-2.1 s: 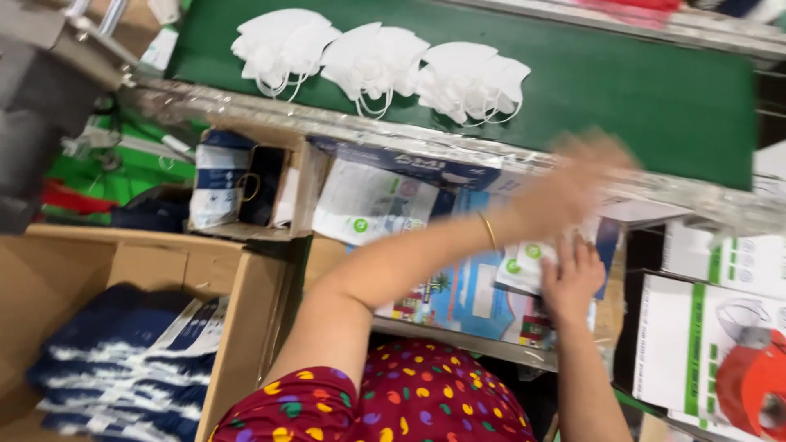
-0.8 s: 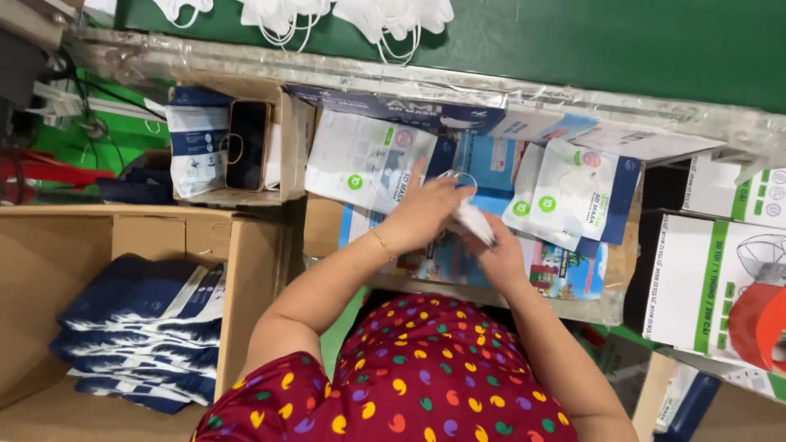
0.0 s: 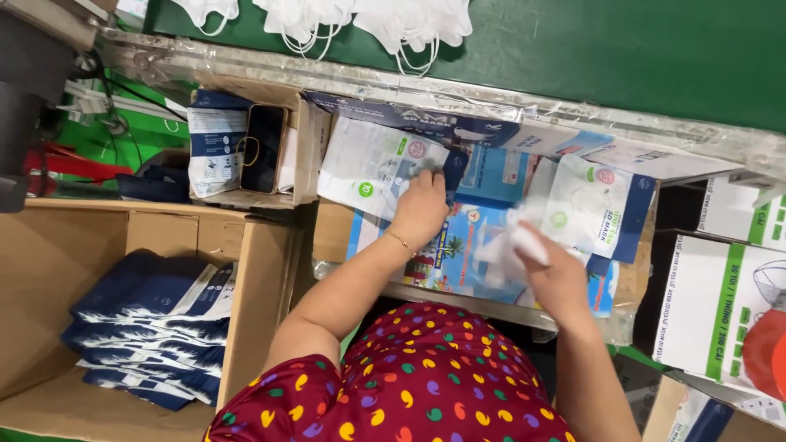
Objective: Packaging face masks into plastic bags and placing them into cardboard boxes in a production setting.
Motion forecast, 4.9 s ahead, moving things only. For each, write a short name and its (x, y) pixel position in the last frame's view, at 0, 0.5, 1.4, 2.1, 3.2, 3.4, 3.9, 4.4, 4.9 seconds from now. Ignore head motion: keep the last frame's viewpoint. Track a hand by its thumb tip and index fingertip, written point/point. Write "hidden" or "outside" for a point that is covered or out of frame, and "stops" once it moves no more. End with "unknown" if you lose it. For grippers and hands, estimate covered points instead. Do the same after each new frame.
stack of white face masks: (513, 249) (477, 243) (503, 233) hidden hidden hidden hidden hidden hidden
stack of white face masks: (413, 20) (413, 20) (413, 20) (413, 20) (515, 212) (488, 227) (591, 329) (453, 261) (505, 241)
white and navy mask bag: (387, 168) (387, 168) (460, 257) (474, 265) (590, 208) stops
white and navy mask bag: hidden hidden hidden hidden (389, 167) (389, 167) (389, 167) (406, 180) (451, 213)
left hand: (440, 200)/(439, 175) (441, 189)/(440, 180) (482, 218)/(478, 201) (495, 252)/(492, 242) (479, 228)/(482, 176) (463, 245)/(482, 180) (433, 193)/(440, 168) (439, 183)/(432, 180) (478, 239)/(476, 230)
right hand: (529, 258)/(520, 236) (489, 266)/(479, 239) (487, 256)/(488, 244) (499, 257)/(496, 249) (521, 239)/(534, 212) (488, 251)/(508, 218) (510, 253)/(510, 235) (471, 268)/(470, 243) (486, 251)/(482, 246)

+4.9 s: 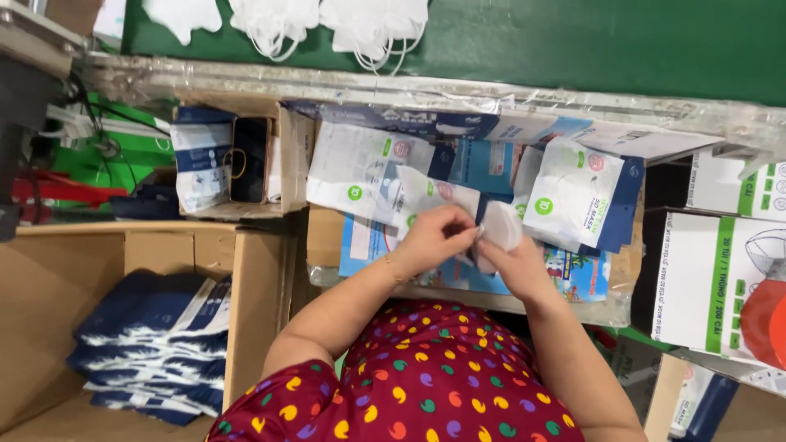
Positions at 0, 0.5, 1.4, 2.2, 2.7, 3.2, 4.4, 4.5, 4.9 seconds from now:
stack of white face masks: (373, 23) (373, 23) (373, 23) (493, 153) (474, 235) (558, 307) (491, 233) (492, 238) hidden
white and navy mask bag: (440, 209) (456, 250) (531, 194) (587, 182) stops
white and navy mask bag: hidden hidden (380, 156) (380, 156) (380, 156) (380, 156) (464, 252) (462, 249) (493, 237)
left hand: (471, 232)/(467, 222) (471, 219)/(471, 218) (448, 194)/(449, 176) (458, 183)/(462, 147) (456, 252)/(478, 198) (431, 195)/(434, 170) (466, 221)/(465, 202) (464, 222)/(463, 213) (465, 222)/(464, 211)
right hand: (483, 242)/(478, 238) (481, 263)/(476, 245) (567, 206)/(565, 209) (511, 224)/(549, 171) (459, 253)/(476, 225) (512, 281)/(504, 273) (477, 258)/(477, 245) (481, 263)/(478, 248) (484, 262)/(486, 243)

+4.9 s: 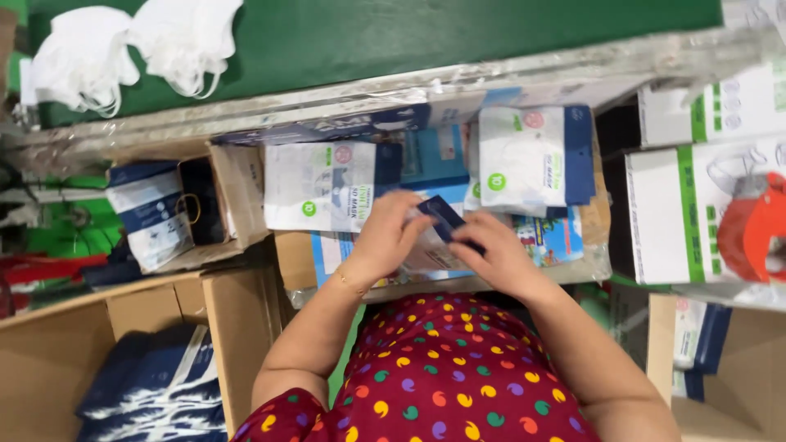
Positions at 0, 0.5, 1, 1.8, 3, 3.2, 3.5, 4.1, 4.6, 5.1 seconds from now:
stack of white face masks: (184, 39) (184, 39) (184, 39) (184, 39) (184, 39) (184, 39) (184, 39) (381, 56) (439, 208) (441, 211)
white and navy mask bag: (432, 239) (476, 222) hidden hidden hidden hidden hidden hidden hidden hidden
bunch of filled mask bags: hidden hidden (498, 151) outside (756, 357) (752, 345) (716, 359) stops
left hand: (424, 216)/(421, 205) (434, 213)/(428, 189) (472, 164)/(445, 139) (511, 259)/(532, 203) (524, 235)/(537, 210) (520, 233)/(531, 208) (463, 170)/(468, 136) (387, 94)/(386, 72) (440, 229)/(448, 173) (437, 220)/(451, 184)
right hand: (453, 251)/(451, 231) (504, 211)/(504, 207) (525, 163)/(578, 118) outside (671, 347)/(724, 331) (668, 335)/(720, 322) (731, 348)/(766, 344) (523, 234)/(539, 193) (448, 235)/(467, 176) (460, 224)/(456, 204)

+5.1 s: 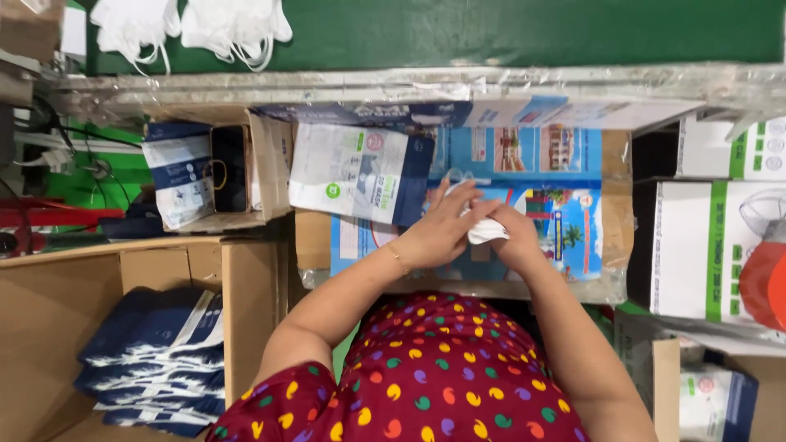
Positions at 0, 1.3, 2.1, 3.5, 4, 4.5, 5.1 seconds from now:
stack of white face masks: (236, 23) (236, 23) (236, 23) (477, 148) (470, 221) (539, 251) (461, 225)
white and navy mask bag: (360, 173) (428, 207) (445, 231) (543, 168) stops
white and navy mask bag: hidden (343, 170) (343, 170) (343, 170) (343, 170) (343, 170) (434, 179)
left hand: (462, 227)/(485, 192) (449, 205)/(449, 194) (451, 199)/(445, 193) (440, 173)/(448, 138) (447, 230)/(469, 188) (404, 185)/(400, 159) (438, 215)/(431, 212)
right hand: (482, 232)/(482, 211) (472, 231)/(467, 221) (472, 241)/(475, 227) (512, 220)/(552, 166) (455, 243)/(478, 200) (548, 244)/(521, 242) (468, 226)/(468, 218)

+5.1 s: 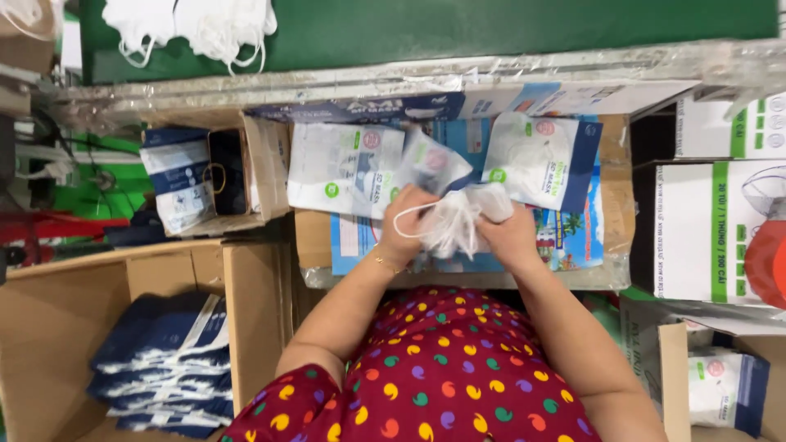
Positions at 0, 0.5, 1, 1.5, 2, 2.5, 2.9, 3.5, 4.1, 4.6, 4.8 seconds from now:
bunch of filled mask bags: (725, 389) (725, 389) (725, 389) (725, 389) (725, 389) (725, 389) (725, 389) (725, 389) (725, 389) (725, 389) (734, 416)
white and navy mask bag: (430, 172) (445, 234) (448, 230) (464, 234) (553, 135) (571, 144) (568, 138) (560, 133) (561, 136) (560, 132) (556, 131)
left hand: (439, 208)/(432, 206) (448, 197)/(442, 173) (443, 186)/(437, 181) (448, 209)/(452, 197) (483, 165)/(466, 121) (496, 146)/(486, 111) (498, 140)/(496, 113) (494, 136)/(493, 116) (497, 137)/(499, 119) stops
right hand: (471, 218)/(471, 209) (465, 239)/(464, 226) (464, 241)/(464, 214) (483, 219)/(482, 217) (575, 151)/(574, 154) outside (694, 340)/(699, 318) (687, 331)/(694, 317) (689, 334)/(696, 323) (667, 341)/(678, 328) (679, 359)/(688, 349)

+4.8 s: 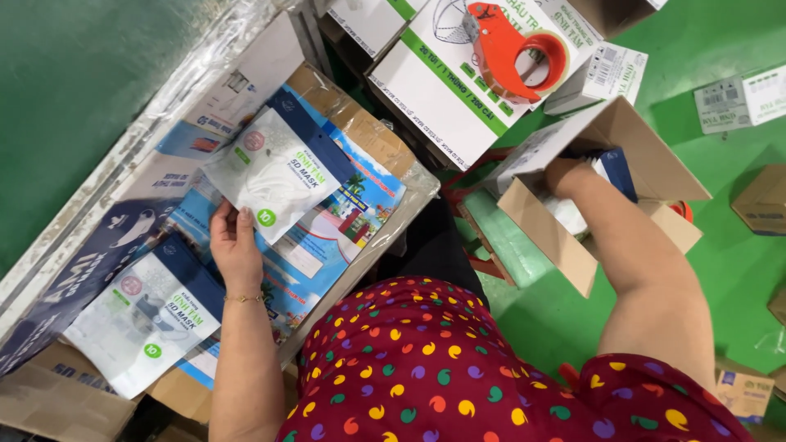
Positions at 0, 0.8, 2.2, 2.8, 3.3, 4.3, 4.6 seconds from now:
bunch of filled mask bags: (596, 190) (579, 194) (607, 217) (437, 230) (417, 215) (403, 205) (397, 202)
white and navy mask bag: (275, 165) (270, 160) (281, 143) stops
left hand: (245, 211)/(236, 196) (242, 206)/(231, 192) (338, 230)/(301, 171) (380, 261)/(385, 231) (363, 249)/(365, 221) (353, 245)/(356, 218) (343, 241)/(349, 213)
right hand: (545, 184)/(544, 170) (572, 229)/(549, 191) (604, 207)/(575, 189) (588, 170)/(587, 167) (582, 180)/(572, 202) (569, 183)/(564, 189) (582, 184)/(591, 189)

